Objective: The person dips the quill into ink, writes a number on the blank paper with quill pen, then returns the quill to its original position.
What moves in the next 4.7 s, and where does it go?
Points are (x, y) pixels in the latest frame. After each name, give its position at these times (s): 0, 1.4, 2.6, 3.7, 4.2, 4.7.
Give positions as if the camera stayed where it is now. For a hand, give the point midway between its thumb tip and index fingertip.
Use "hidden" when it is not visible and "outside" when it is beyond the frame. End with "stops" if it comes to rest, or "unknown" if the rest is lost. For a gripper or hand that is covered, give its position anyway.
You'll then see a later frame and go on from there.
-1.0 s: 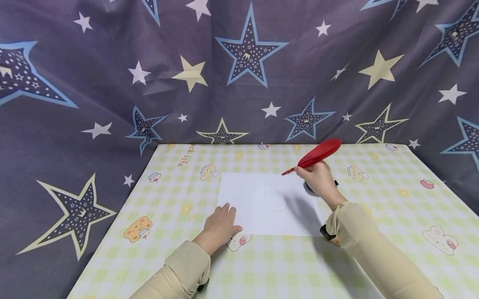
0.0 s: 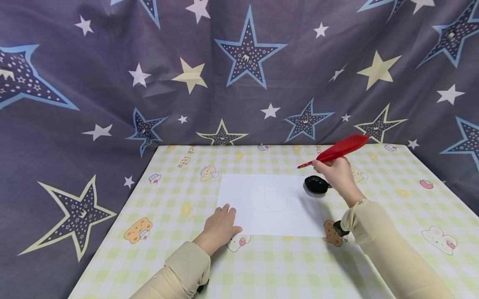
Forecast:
red feather quill pen: (335, 151) (362, 159) (359, 174) (354, 181) (344, 191) (339, 204)
right hand: (308, 162) (332, 166) (334, 177) (330, 181) (336, 176) (329, 186)

